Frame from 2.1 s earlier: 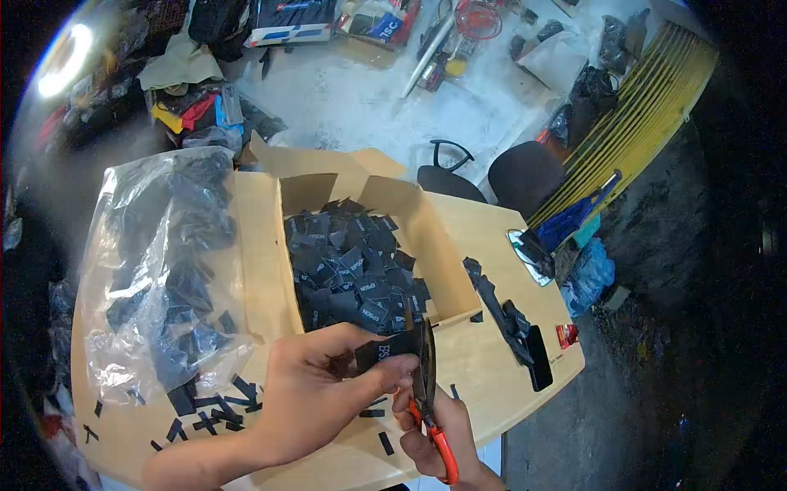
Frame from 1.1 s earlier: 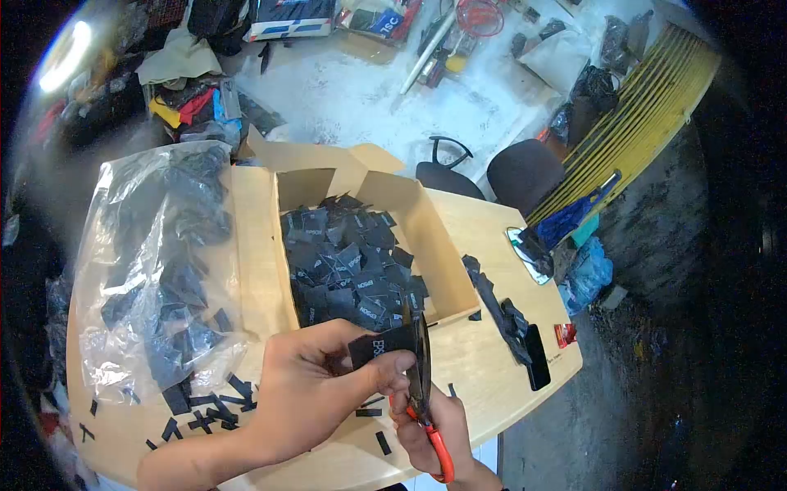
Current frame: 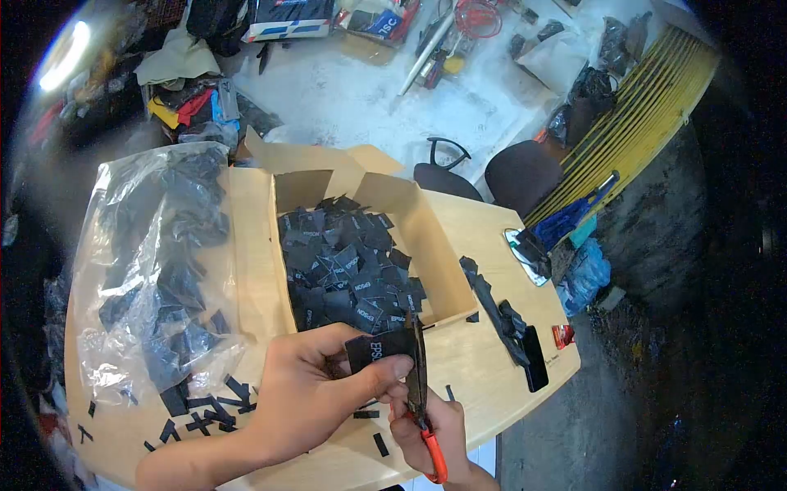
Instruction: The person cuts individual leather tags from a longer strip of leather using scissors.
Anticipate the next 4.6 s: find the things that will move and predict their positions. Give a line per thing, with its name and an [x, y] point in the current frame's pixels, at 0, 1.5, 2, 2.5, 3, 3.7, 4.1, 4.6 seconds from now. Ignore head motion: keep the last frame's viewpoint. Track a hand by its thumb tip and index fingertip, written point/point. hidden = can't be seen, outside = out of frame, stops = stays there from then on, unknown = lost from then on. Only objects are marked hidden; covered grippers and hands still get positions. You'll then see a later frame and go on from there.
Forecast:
orange-handled scissors: [418, 399] [464, 411] [548, 410] [566, 421] [564, 413] [583, 353] [530, 317] [521, 317]
black leather strip of EPSON tags: [472, 274] [472, 274] [472, 274] [485, 290] [481, 272] [530, 332] [458, 331] [400, 333]
left hand: [400, 365]/[394, 359] [399, 366]/[395, 363] [393, 242]/[396, 220] [487, 279]/[479, 261] [486, 251]/[481, 244] [558, 348]/[545, 352] [512, 372]/[502, 338] [318, 362]/[326, 337]
right hand: [374, 425]/[393, 404] [467, 437]/[438, 423] [565, 417]/[526, 414] [575, 424]/[546, 426] [571, 412]/[545, 420] [564, 361]/[565, 337] [524, 340]/[504, 309] [483, 357]/[482, 332]

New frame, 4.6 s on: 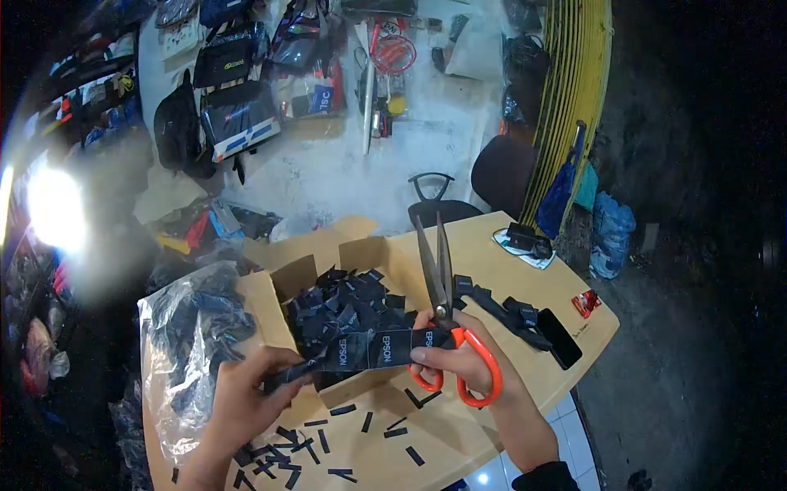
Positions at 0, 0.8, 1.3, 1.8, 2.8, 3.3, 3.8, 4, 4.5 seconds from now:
orange-handled scissors: [444, 314] [417, 312] [420, 302] [446, 286] [415, 373] [400, 367] [400, 367] [404, 368] [406, 371]
black leather strip of EPSON tags: [348, 352] [344, 354] [339, 346] [346, 341] [353, 334] stops
left hand: [298, 381]/[298, 364] [357, 357]/[349, 347] [350, 346]/[344, 339] [346, 335]/[343, 328] [352, 332]/[351, 328] stops
right hand: [416, 354]/[417, 336] [384, 338]/[391, 321] [379, 320]/[384, 295] [410, 306]/[420, 286] [402, 410]/[400, 383] [381, 400]/[396, 383] [381, 400]/[397, 383] [380, 401]/[399, 383] [384, 400]/[405, 387]

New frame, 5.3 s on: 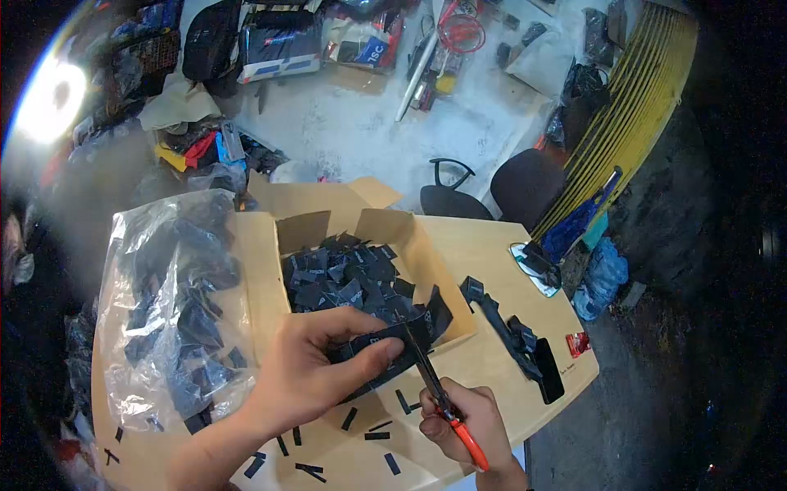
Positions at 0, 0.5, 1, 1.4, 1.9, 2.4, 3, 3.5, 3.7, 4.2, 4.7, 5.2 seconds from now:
orange-handled scissors: [438, 393] [437, 392] [430, 385] [428, 383] [425, 380] [459, 347] [481, 341] [502, 339] [496, 327] [484, 349] [439, 400] [415, 377]
black leather strip of EPSON tags: [379, 344] [375, 341] [362, 330] [363, 328] [359, 324] [369, 338] [384, 355] [379, 348] [381, 347] [379, 341] [375, 337] [370, 337]
left hand: [394, 346]/[390, 342] [392, 344]/[387, 338] [385, 329]/[383, 323] [384, 329]/[380, 323] [380, 325]/[377, 321] [391, 340]/[386, 331] [402, 370]/[403, 334] [394, 359]/[395, 351] [390, 354]/[390, 350] [388, 345]/[387, 353] [386, 340]/[383, 350] [384, 344]/[380, 350]
right hand: [407, 424]/[433, 412] [407, 418]/[431, 410] [401, 403]/[421, 393] [400, 403]/[418, 391] [401, 393]/[419, 396] [444, 365]/[436, 363] [418, 363]/[442, 342] [439, 350]/[465, 333] [440, 339]/[465, 323] [456, 368]/[466, 355] [421, 429]/[433, 414] [407, 408]/[414, 398]

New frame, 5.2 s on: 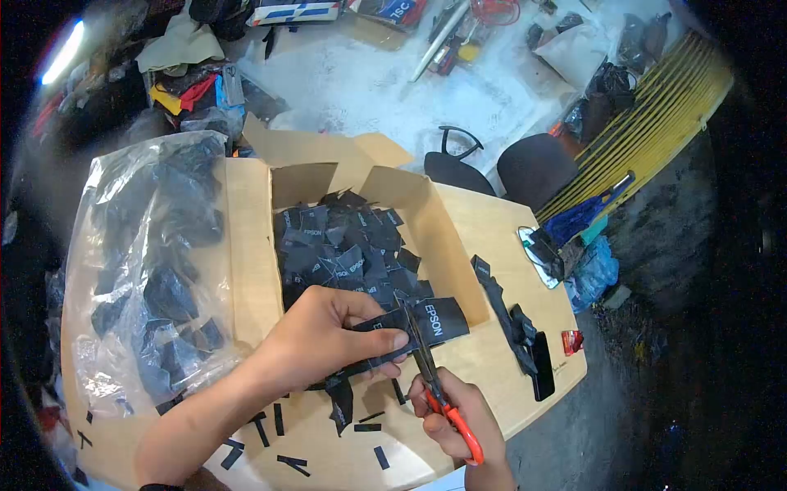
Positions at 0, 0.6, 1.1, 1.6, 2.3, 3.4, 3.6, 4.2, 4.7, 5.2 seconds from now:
orange-handled scissors: [430, 379] [430, 378] [429, 377] [431, 377] [430, 380] [429, 383] [428, 382] [438, 374] [504, 354] [528, 329]
black leather strip of EPSON tags: [381, 329] [377, 328] [374, 328] [374, 328] [372, 328] [369, 332] [369, 332] [369, 332] [406, 380] [391, 374]
left hand: [400, 339]/[392, 345] [401, 336]/[390, 347] [401, 338]/[391, 344] [402, 339]/[392, 347] [400, 338]/[390, 348] [398, 339]/[390, 349] [397, 338]/[391, 349] [399, 336]/[390, 347] [438, 404]/[435, 358] [413, 375]/[405, 367]
right hand: [426, 424]/[421, 398] [425, 426]/[420, 397] [416, 425]/[419, 398] [408, 416]/[418, 396] [412, 409]/[422, 400] [405, 403]/[420, 401] [403, 402]/[421, 400] [410, 395]/[422, 392] [446, 377]/[464, 349] [470, 343]/[490, 324]

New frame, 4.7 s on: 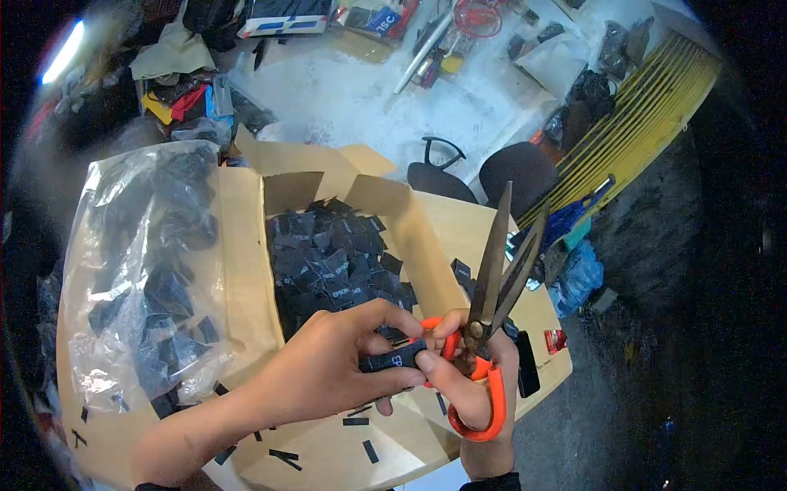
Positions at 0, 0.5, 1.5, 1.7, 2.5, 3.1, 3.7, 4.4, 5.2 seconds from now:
orange-handled scissors: [476, 334] [497, 312] [440, 407] [427, 393] [410, 372] stops
black leather strip of EPSON tags: [387, 360] [374, 356] [345, 357] [346, 358] [343, 361] [342, 360] [341, 360] [341, 361] [332, 366]
left hand: [417, 381]/[413, 340] [394, 357]/[387, 352] [385, 336]/[377, 342] [385, 337]/[374, 342] [382, 340]/[368, 341] [383, 340]/[368, 344] [383, 340]/[369, 344] [381, 339]/[366, 343] [379, 339]/[362, 342]
right hand: [423, 357]/[439, 331] [445, 326]/[462, 309] [419, 435]/[428, 412] [406, 419]/[412, 398] [388, 409]/[396, 386] [387, 410]/[395, 387] [393, 405]/[401, 391] [388, 404]/[404, 392] [386, 401]/[405, 392]

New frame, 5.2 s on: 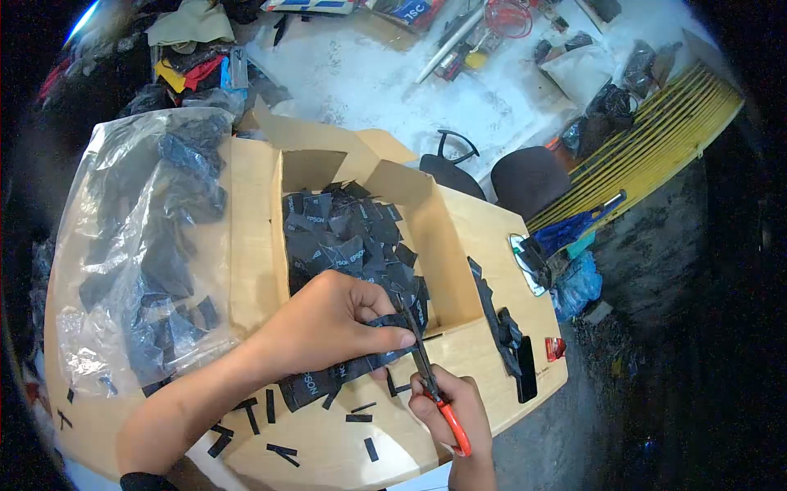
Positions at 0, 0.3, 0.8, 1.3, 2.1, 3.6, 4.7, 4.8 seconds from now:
orange-handled scissors: [428, 376] [427, 374] [425, 372] [498, 348] [517, 310] [424, 390] [421, 380] [421, 380]
black leather strip of EPSON tags: [350, 365] [351, 364] [349, 363] [387, 359] [400, 342] [372, 351] [365, 352] [365, 353]
left hand: [406, 339]/[384, 341] [409, 338]/[388, 343] [405, 336]/[386, 341] [427, 366]/[425, 317] [413, 350]/[406, 349] [407, 334]/[401, 322] [408, 337]/[391, 336] [410, 336]/[393, 337]
right hand: [400, 402]/[417, 393] [400, 400]/[418, 391] [398, 396]/[416, 389] [465, 371]/[466, 346] [469, 317]/[489, 300] [393, 414]/[402, 390] stops

